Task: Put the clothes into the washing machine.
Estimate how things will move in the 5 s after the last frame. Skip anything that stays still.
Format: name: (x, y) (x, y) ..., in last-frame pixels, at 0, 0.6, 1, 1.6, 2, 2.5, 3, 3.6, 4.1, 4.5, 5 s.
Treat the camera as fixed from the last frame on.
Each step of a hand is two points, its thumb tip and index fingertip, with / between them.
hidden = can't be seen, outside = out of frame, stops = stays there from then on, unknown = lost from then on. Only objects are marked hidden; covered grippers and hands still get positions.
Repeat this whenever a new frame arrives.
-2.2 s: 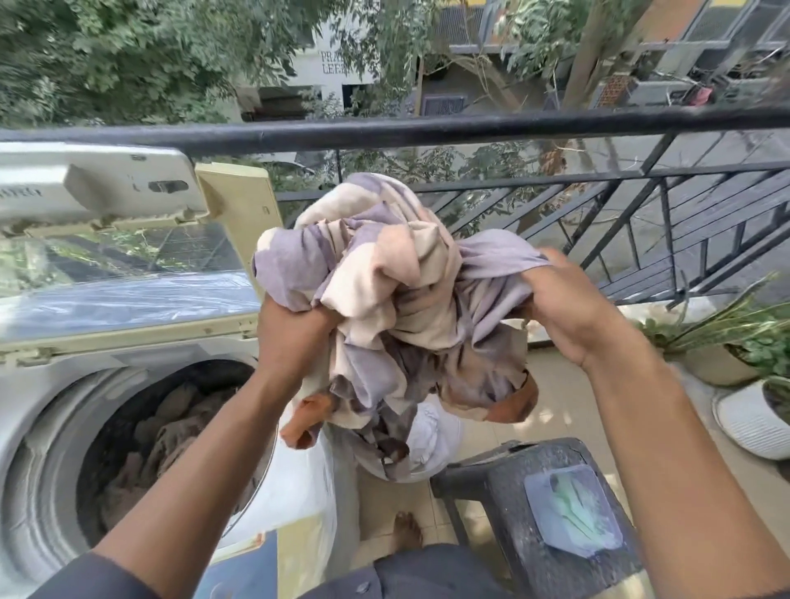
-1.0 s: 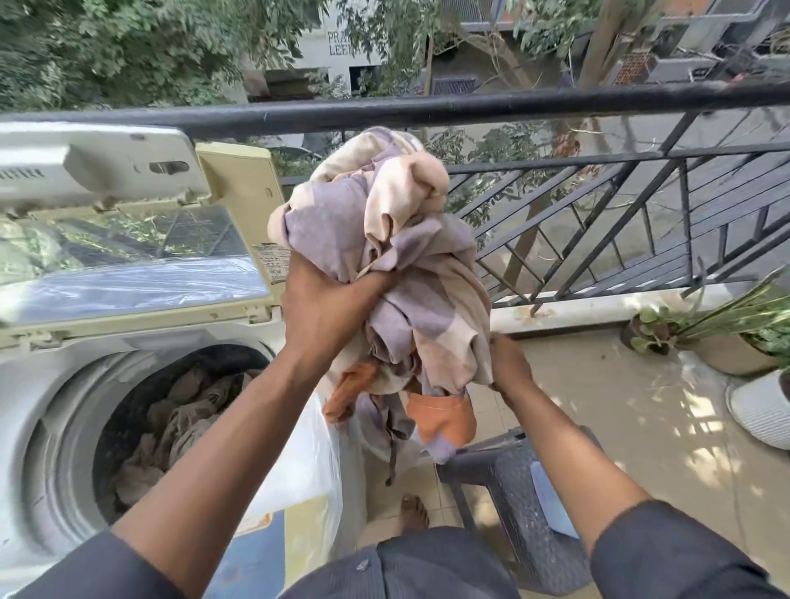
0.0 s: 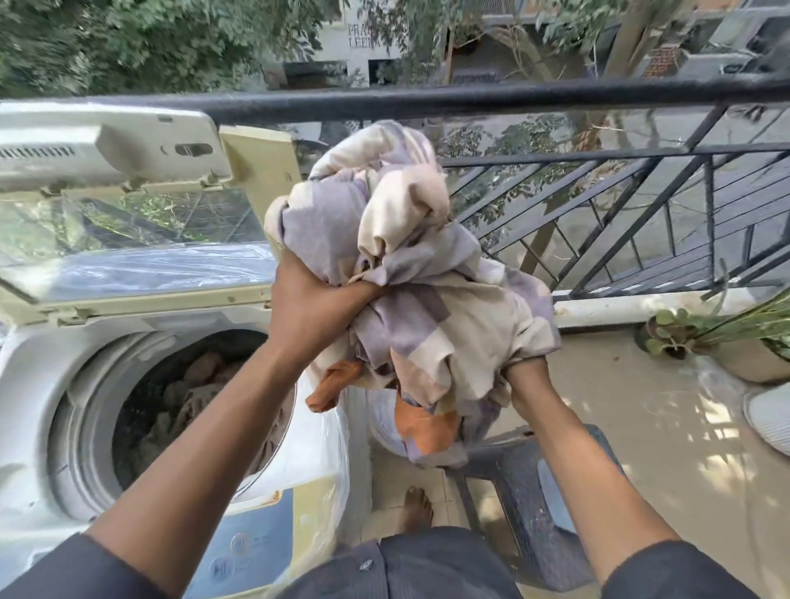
purple, cream and orange patterned sheet: (407, 284) (422, 321) (425, 310) (414, 300) (409, 267) (423, 273) (330, 318) (164, 340) (223, 426) (233, 416) (211, 410)
left hand: (388, 269)/(345, 235) (419, 318)/(371, 261) (446, 305)/(356, 243) (408, 270)/(341, 236) (395, 244)/(327, 226) (372, 278)/(340, 254) (228, 335)/(229, 281) (2, 406)/(19, 338) (127, 464)/(144, 418) (163, 458)/(184, 427) (172, 439)/(193, 410)
right hand: (491, 333)/(491, 330) (456, 299)/(446, 277) (432, 280)/(423, 288) (484, 305)/(481, 282) (463, 388)/(509, 338) (547, 267)/(567, 238) (305, 309)/(330, 280) (90, 353)/(118, 312) (208, 422)/(211, 399) (213, 442)/(210, 414) (204, 421)/(206, 402)

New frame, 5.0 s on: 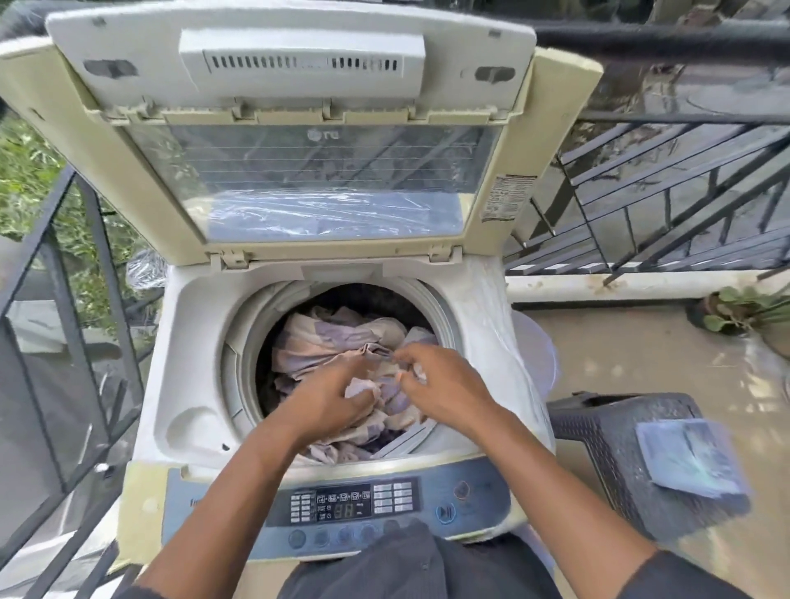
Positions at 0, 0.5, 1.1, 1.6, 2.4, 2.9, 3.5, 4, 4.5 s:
white garment: hidden hidden (487, 369) (487, 369) (501, 352) (569, 310) (683, 271) (660, 257) (738, 190)
left hand: (372, 391)/(378, 363) (506, 336)/(512, 314) (557, 324)/(551, 321) (504, 371)/(496, 366) (500, 372)/(487, 364) (551, 322)/(554, 313) (761, 208)/(744, 213) (682, 161)/(669, 170) (663, 314)/(661, 238)
right hand: (405, 375)/(393, 355) (552, 323)/(546, 309) (584, 329)/(575, 324) (512, 375)/(506, 371) (510, 380)/(505, 378) (579, 323)/(581, 321) (659, 283)/(691, 269) (718, 290)/(685, 274) outside

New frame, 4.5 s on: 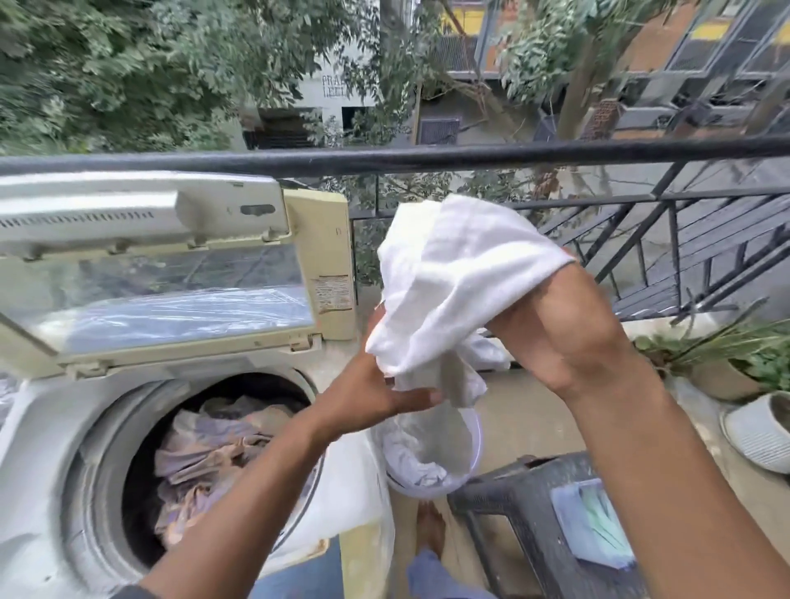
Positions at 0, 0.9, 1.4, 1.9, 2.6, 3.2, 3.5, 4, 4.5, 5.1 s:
white garment: (457, 284) (256, 355) (194, 440) (244, 495) (271, 478) stops
white T-shirt: (417, 455) (417, 455) (417, 455) (417, 455) (417, 455) (417, 455) (417, 455) (417, 455) (417, 455) (422, 432)
left hand: (437, 391)/(431, 323) (197, 349)/(213, 318) (116, 504)/(153, 455) (200, 520)/(211, 510) (226, 519)/(230, 535) (318, 410)/(328, 405) (409, 374)/(412, 371) (447, 413)/(440, 411) (427, 442)/(420, 440) (425, 434)/(417, 431)
right hand: (485, 261)/(454, 233) (331, 357)/(297, 343) (240, 424)/(214, 408) (269, 485)/(263, 470) (252, 493)/(264, 504) (360, 400)/(350, 396) (458, 395)/(450, 390) (459, 425)/(451, 421) (437, 446)/(436, 442) (432, 449)/(425, 439)

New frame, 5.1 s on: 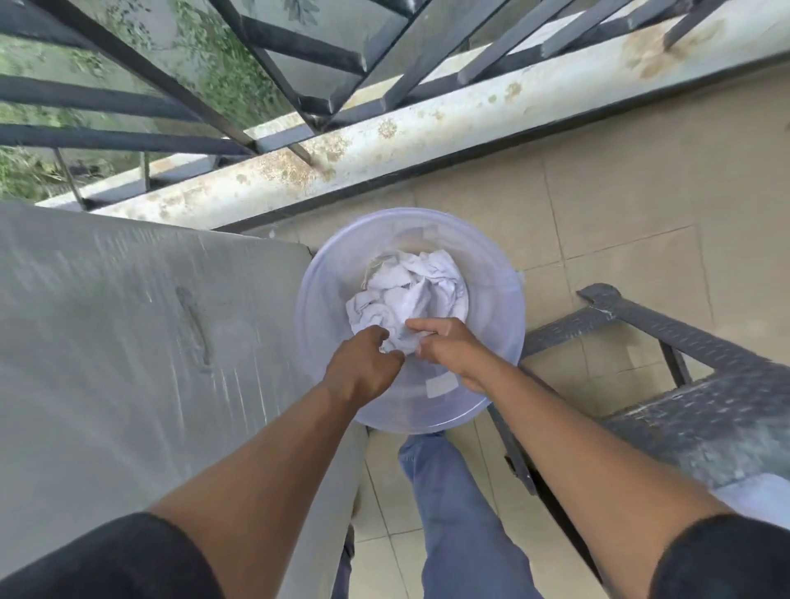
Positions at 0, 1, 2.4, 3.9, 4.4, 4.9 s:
white T-shirt: (407, 296) (400, 322) hidden hidden hidden hidden
left hand: (396, 351)/(384, 332) (366, 388)/(342, 327) unknown
right hand: (419, 355)/(408, 328) (397, 375)/(409, 390) unknown

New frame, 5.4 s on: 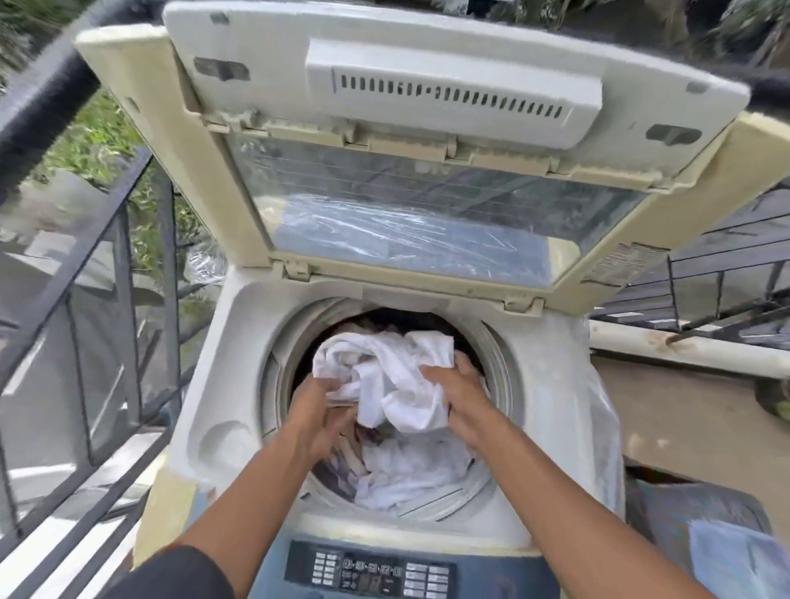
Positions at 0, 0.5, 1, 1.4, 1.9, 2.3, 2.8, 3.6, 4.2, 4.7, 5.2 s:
white garment: (413, 469) (413, 469) (418, 452) (423, 456) (421, 463) stops
white T-shirt: (385, 374) (405, 341) stops
small white garment: (528, 417) (528, 417) (528, 417) (528, 417) (528, 417) (528, 417) (526, 402) (540, 402) (637, 390) (757, 385) outside
left hand: (340, 393)/(352, 374) (382, 375)/(375, 338) (401, 424)/(400, 403) (447, 416)/(448, 392) (631, 401)/(640, 394) (653, 406)/(635, 401) (552, 415)/(544, 404) (549, 399)/(538, 394) (677, 378)/(653, 368) outside outside
right hand: (417, 368)/(432, 353) (400, 373)/(401, 347) (424, 406)/(426, 380) (461, 398)/(460, 371) (674, 409)/(675, 393) (657, 415)/(653, 404) (555, 408)/(559, 400) (561, 411)/(556, 404) (720, 403)/(714, 370) outside outside

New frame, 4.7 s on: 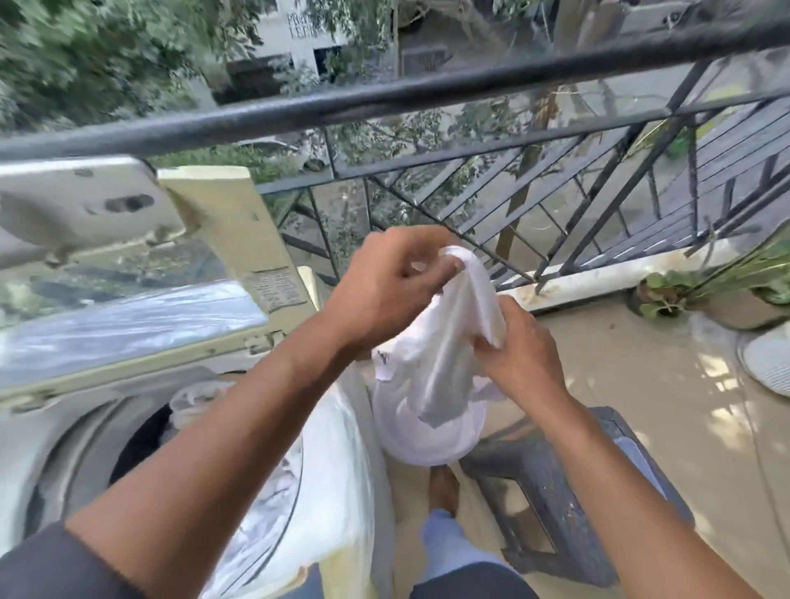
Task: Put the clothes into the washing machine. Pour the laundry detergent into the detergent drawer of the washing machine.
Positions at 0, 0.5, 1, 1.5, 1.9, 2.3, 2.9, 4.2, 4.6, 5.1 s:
small white garment: (442, 340) (415, 298) (273, 316) (140, 427) (155, 511) (157, 478) (138, 506) (156, 529) stops
detergent drawer: (158, 384) (158, 384) (158, 384) (158, 384) (158, 384) (158, 384) (158, 384) (160, 382) (154, 387) (154, 402)
left hand: (457, 260)/(462, 268) (287, 238)/(306, 239) (181, 364)/(270, 352) (14, 444)/(104, 399) (58, 503)/(136, 489) (57, 508)/(51, 475) (128, 497)/(142, 476) (116, 389)/(160, 390) (111, 389)/(150, 399) (113, 420)/(157, 423)
right hand: (471, 337)/(479, 315) (480, 271)/(460, 281) (310, 294)/(252, 282) (250, 469)/(265, 386) (101, 537)/(167, 449) (112, 487)/(167, 453) (160, 495)/(169, 481) (197, 367)/(194, 377) (195, 369)/(192, 386) (197, 399)/(199, 411)

